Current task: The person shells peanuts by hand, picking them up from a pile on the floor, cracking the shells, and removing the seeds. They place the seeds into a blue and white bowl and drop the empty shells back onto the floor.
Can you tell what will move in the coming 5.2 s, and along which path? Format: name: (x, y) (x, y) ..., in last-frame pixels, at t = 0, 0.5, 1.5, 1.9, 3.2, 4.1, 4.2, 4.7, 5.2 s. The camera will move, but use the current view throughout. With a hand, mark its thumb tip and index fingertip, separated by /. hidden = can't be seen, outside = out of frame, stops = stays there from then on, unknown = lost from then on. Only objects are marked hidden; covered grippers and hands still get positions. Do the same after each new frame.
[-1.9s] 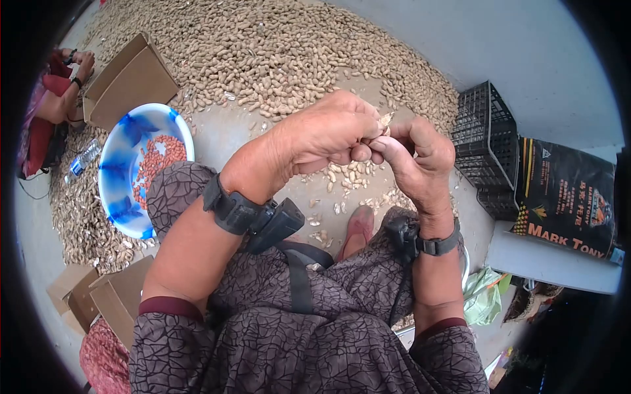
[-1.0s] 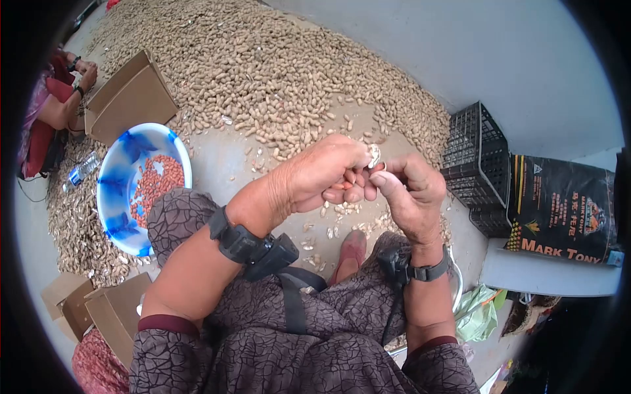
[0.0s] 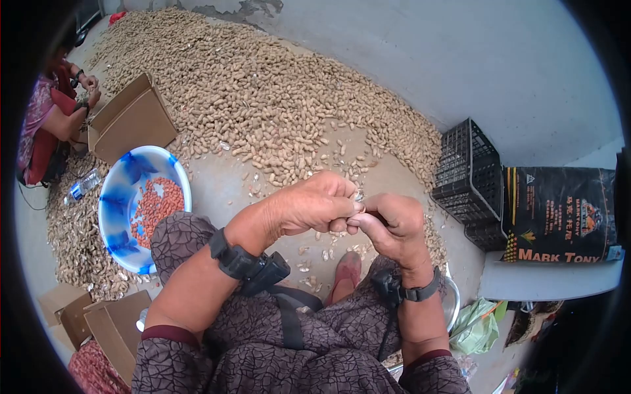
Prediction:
peanut pod: (358, 200) (356, 216) hidden hidden hidden hidden hidden hidden hidden
handful of red peanut seeds: hidden hidden hidden (286, 170) hidden (295, 188) (298, 183) (304, 175) (301, 180)
left hand: (363, 208)/(361, 216) (354, 222)/(359, 227) (352, 194)/(356, 202) (296, 139)/(315, 154) (298, 138)/(294, 163) (299, 160)/(313, 179) (308, 158)/(317, 176) stops
right hand: (354, 219)/(365, 213) (352, 232)/(364, 224) (409, 233)/(407, 229) (343, 218)/(342, 216) (324, 215)/(324, 212) (345, 163)/(345, 157) (348, 158)/(351, 155) (313, 231)/(320, 221) (321, 228)/(320, 229)

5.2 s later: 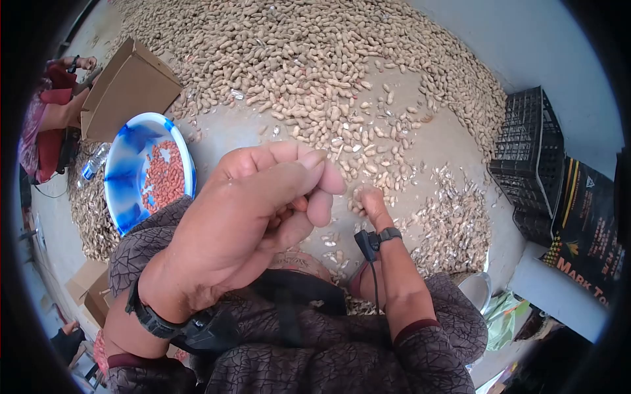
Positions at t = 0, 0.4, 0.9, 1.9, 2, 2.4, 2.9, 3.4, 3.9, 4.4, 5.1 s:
peanut pod: hidden (355, 189) (340, 177) (416, 217) (426, 222) (434, 195) (449, 218) (477, 196) (451, 171) (440, 179) (472, 149)
left hand: (315, 155)/(332, 187) (145, 104)/(160, 122) (171, 125)/(181, 101) (396, 225)/(432, 182) (400, 231)/(424, 208) (406, 206)/(412, 195) (440, 246)/(424, 244) (479, 218)/(469, 213) (434, 152)/(441, 191) (436, 153)/(440, 186) (465, 154)/(462, 148)
right hand: (356, 196)/(354, 195) (363, 186)/(355, 187) (351, 180)/(343, 181) (401, 279)/(402, 239) (435, 249)/(433, 216) (438, 209)/(439, 192) (456, 217)/(451, 216) (497, 200)/(481, 197) (441, 207)/(454, 203) (466, 213)/(477, 207) (467, 185)/(472, 173)

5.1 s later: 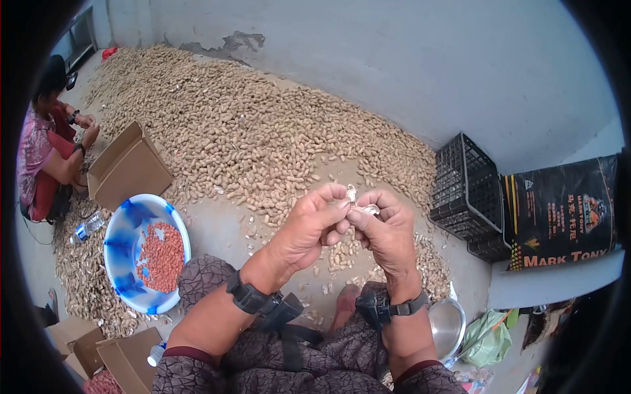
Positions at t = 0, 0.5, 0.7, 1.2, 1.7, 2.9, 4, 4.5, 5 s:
peanut pod: (352, 196) (361, 206) (356, 205) (342, 216) (359, 199) (362, 227) (360, 258) hidden hidden
peanut pod: hidden hidden hidden hidden hidden hidden hidden (368, 260) (355, 246)
left hand: (346, 199)/(350, 198) (362, 211)/(358, 210) (361, 209)/(362, 213) (337, 201)/(348, 206) (350, 204)/(353, 208) (356, 221)/(374, 216) (339, 234)/(347, 239) (342, 278)/(337, 279) (348, 248)/(347, 247)
right hand: (353, 211)/(356, 206) (357, 229)/(360, 228) (361, 226)/(364, 229) (362, 225)/(359, 229) (361, 199)/(357, 206) (363, 227)/(348, 220) (376, 202)/(339, 231) (372, 201)/(340, 234) (371, 192)/(329, 216)

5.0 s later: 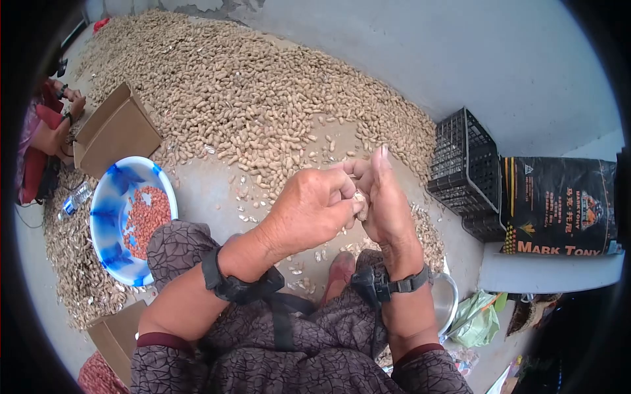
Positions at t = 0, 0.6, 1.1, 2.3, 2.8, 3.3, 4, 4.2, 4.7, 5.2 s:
peanut pod: (361, 206) (349, 174) (353, 189) (364, 185) (320, 195) (337, 178) (316, 194) (308, 198) (298, 203) (312, 195)
few red peanut seeds: hidden hidden hidden hidden (296, 221) (290, 221) (281, 222) (279, 224) hidden hidden
left hand: (354, 207)/(352, 206) (352, 182)/(347, 182) (351, 195)/(340, 201) (330, 195)/(332, 219) (317, 179)/(329, 205) (325, 191)/(332, 204) (310, 203)/(331, 202) (304, 209)/(327, 198) (299, 211)/(319, 203) (311, 203)/(327, 211)
right hand: (383, 146)/(332, 171) (356, 190)/(356, 174) (352, 207)/(361, 205) (367, 193)/(364, 186) (325, 211)/(326, 202) (343, 191)/(343, 193) (325, 207)/(318, 195) (319, 206)/(311, 189) (315, 209)/(300, 193) (327, 202)/(318, 188)

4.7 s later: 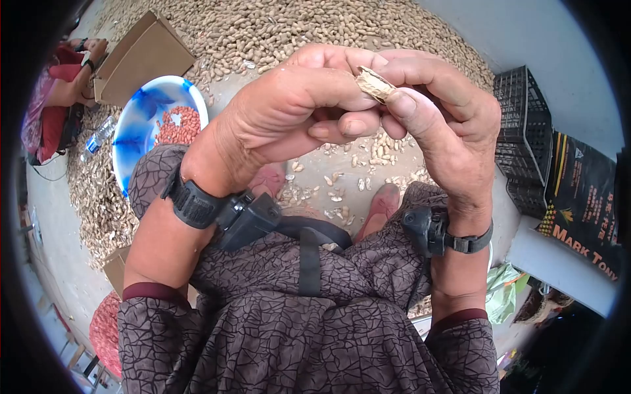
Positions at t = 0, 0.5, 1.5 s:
peanut pod: (375, 86) (393, 80) hidden
left hand: (379, 93)/(400, 95) (391, 91)/(409, 106) outside/(347, 8)
right hand: (399, 96)/(379, 73) (414, 92)/(401, 73) (373, 150)/(378, 148)

